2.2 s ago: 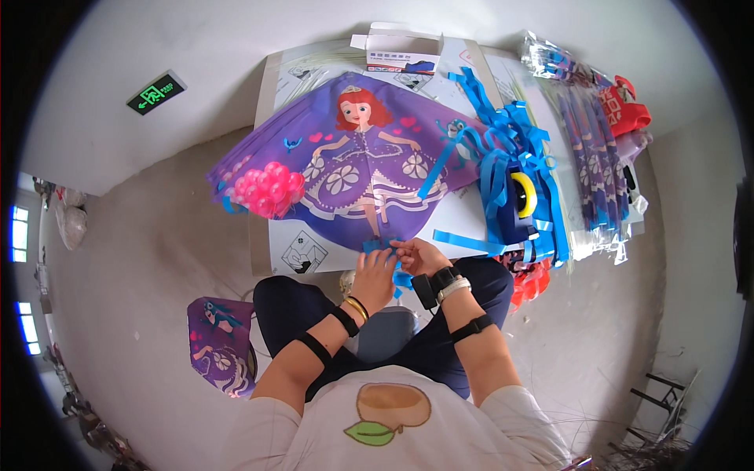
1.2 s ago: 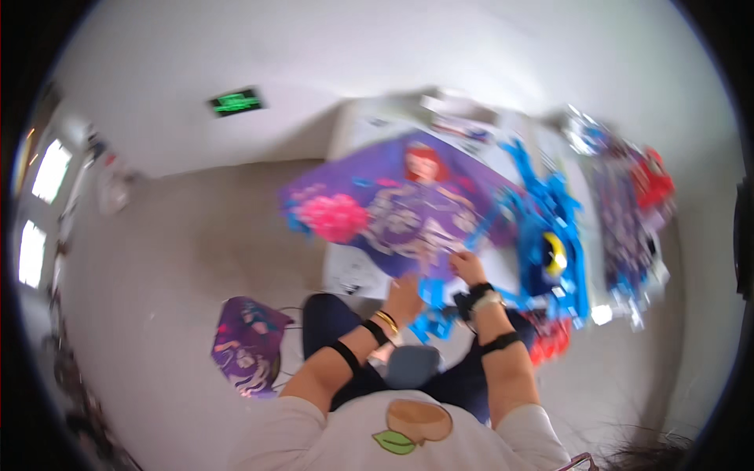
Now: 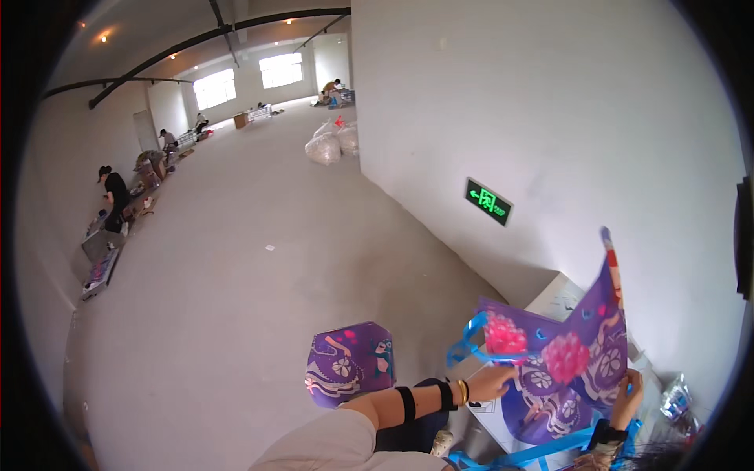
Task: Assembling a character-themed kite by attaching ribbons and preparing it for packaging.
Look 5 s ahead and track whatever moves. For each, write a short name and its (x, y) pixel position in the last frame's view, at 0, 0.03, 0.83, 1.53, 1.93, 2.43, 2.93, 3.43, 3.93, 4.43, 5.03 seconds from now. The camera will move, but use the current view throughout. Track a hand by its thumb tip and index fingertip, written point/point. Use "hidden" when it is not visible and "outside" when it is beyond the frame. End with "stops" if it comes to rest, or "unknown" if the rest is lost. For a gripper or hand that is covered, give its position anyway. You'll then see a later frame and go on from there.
purple princess kite: (577, 347) (581, 351) (589, 428) (591, 421) (560, 408) (555, 334) (540, 263) (513, 168) (500, 169) (513, 268) (625, 285)
long blue ribbon tail: (544, 450) (546, 455) outside outside outside outside (598, 435) (633, 367) (645, 365) (611, 433) (646, 429)
left hand: (506, 387)/(516, 375) (510, 380)/(520, 367) (579, 366)/(575, 360) (539, 331)/(545, 321) (590, 394)/(594, 387) (610, 314)/(612, 311) (596, 228)/(601, 221) (547, 97)/(550, 92) (515, 86)/(516, 80) (551, 226)/(554, 224) (631, 248)/(634, 246)
right hand: (630, 375)/(629, 374) (635, 377)/(634, 375) (659, 431)/(656, 431) (652, 438)/(651, 436) (615, 419)/(617, 415) (576, 432)/(616, 416) (590, 448)/(589, 442) (617, 459)/(614, 456) outside/(628, 470) unknown

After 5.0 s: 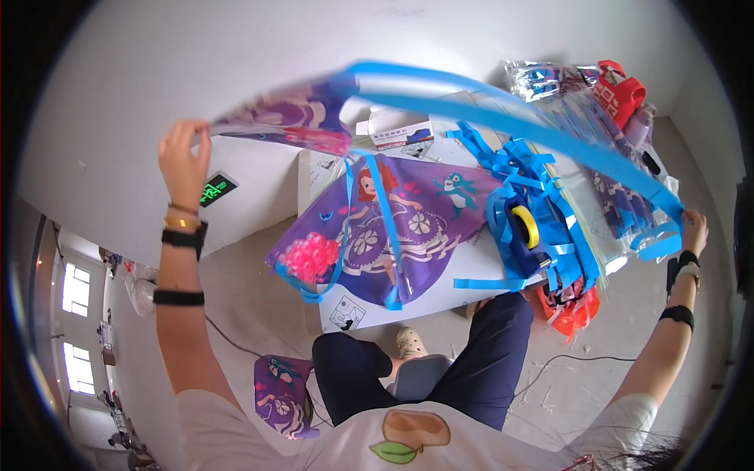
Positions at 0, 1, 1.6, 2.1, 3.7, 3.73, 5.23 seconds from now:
purple princess kite: (292, 118) (362, 272) (365, 268) (342, 298) (368, 264) stops
long blue ribbon tail: (536, 133) (564, 244) (522, 251) (200, 240) hidden hidden (415, 294)
left hand: (204, 131)/(204, 125) (378, 335)/(378, 313) (386, 335)/(387, 311) (391, 332)/(385, 309) (377, 334)/(366, 307) stops
right hand: (687, 212)/(689, 210) (678, 173)/(676, 172) (587, 36)/(550, 14) (200, 288)/(212, 247) unknown

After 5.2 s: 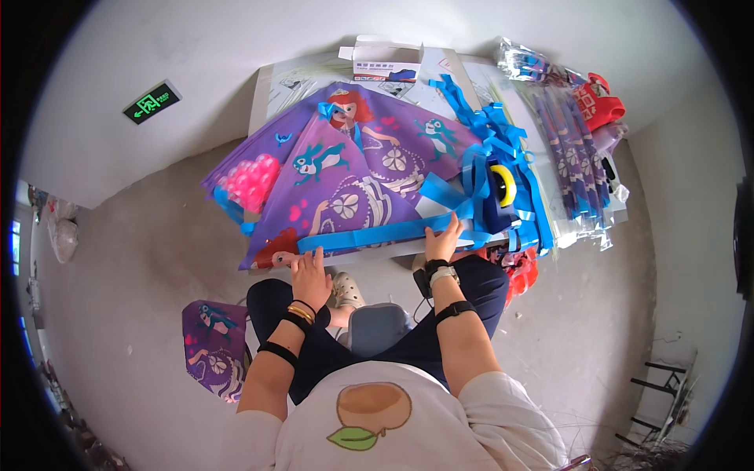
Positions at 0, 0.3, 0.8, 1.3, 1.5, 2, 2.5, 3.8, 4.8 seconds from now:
left hand: (327, 276)/(319, 248) (327, 276)/(322, 251) (325, 258)/(318, 237) (348, 270)/(342, 238) (358, 271)/(353, 237) (360, 276)/(355, 239) (346, 270)/(339, 246) (366, 271)/(361, 238) (351, 254)/(347, 225)
right hand: (428, 228)/(455, 212) (430, 229)/(455, 211) (430, 230)/(453, 211) (433, 229)/(456, 210) (440, 220)/(455, 210) (377, 261)/(383, 233) (377, 265)/(385, 239) (400, 257)/(401, 233) (423, 240)/(417, 222)

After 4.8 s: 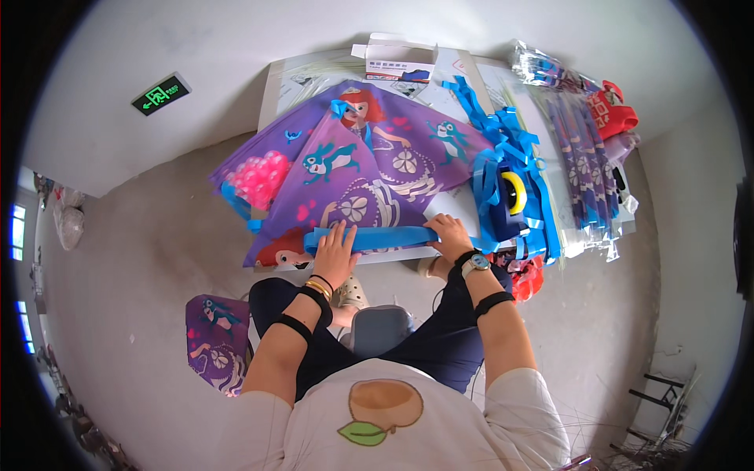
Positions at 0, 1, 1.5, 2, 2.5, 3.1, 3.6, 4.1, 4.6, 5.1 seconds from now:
left hand: (357, 255)/(354, 226) (356, 255)/(353, 232) (353, 250)/(350, 242) (348, 252)/(347, 243) (330, 260)/(340, 244) (319, 241)/(324, 233) (325, 247)/(327, 233) (310, 270)/(296, 244) (345, 275)/(335, 244) (337, 277)/(325, 245)
right hand: (430, 244)/(425, 226) (426, 252)/(423, 231) (445, 248)/(442, 228) (438, 258)/(432, 241) (427, 248)/(427, 238) (428, 222)/(428, 218) (374, 254)/(362, 233) (371, 265)/(366, 233) (364, 264)/(365, 231) (433, 227)/(442, 210)

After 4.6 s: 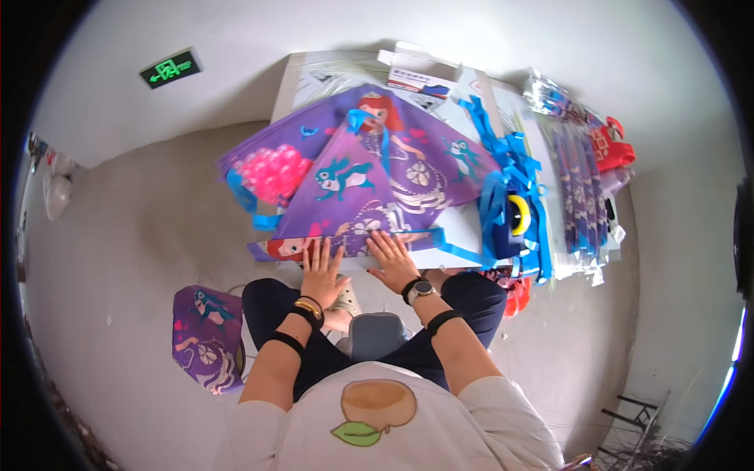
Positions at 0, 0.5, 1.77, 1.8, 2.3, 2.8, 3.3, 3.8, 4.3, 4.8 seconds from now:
thin kite rod: hidden hidden (542, 208) (539, 207) (565, 225) (366, 252) (370, 239) (372, 243) (378, 244) (370, 244)
right hand: (369, 269)/(372, 237) (441, 240)/(451, 224) (543, 293)/(548, 292) (543, 294)/(548, 293) (576, 296)/(574, 294) (487, 250)/(485, 253) (479, 234)/(478, 237) (470, 235)/(471, 238) (488, 233)/(489, 230) (526, 251)/(530, 247)

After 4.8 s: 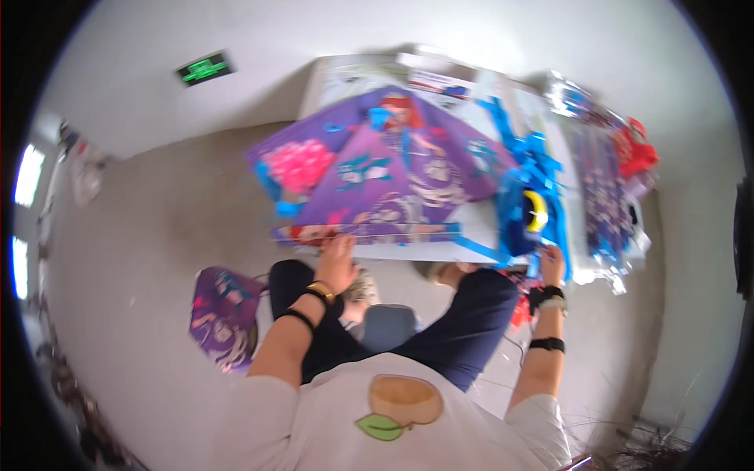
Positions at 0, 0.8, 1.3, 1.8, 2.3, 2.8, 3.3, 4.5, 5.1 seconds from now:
left hand: (358, 267)/(352, 236) (345, 266)/(338, 239) (340, 267)/(338, 238) (339, 268)/(337, 238) (341, 268)/(339, 237) (344, 271)/(338, 239) (349, 266)/(353, 235) (351, 258)/(365, 234) (359, 250)/(348, 223)
right hand: (540, 250)/(544, 246) (539, 250)/(538, 243) (534, 245)/(533, 249) (534, 254)/(529, 256) (534, 258)/(530, 259) (511, 268)/(512, 273) (373, 255)/(368, 244) (402, 263)/(393, 256) (404, 184)/(403, 182)

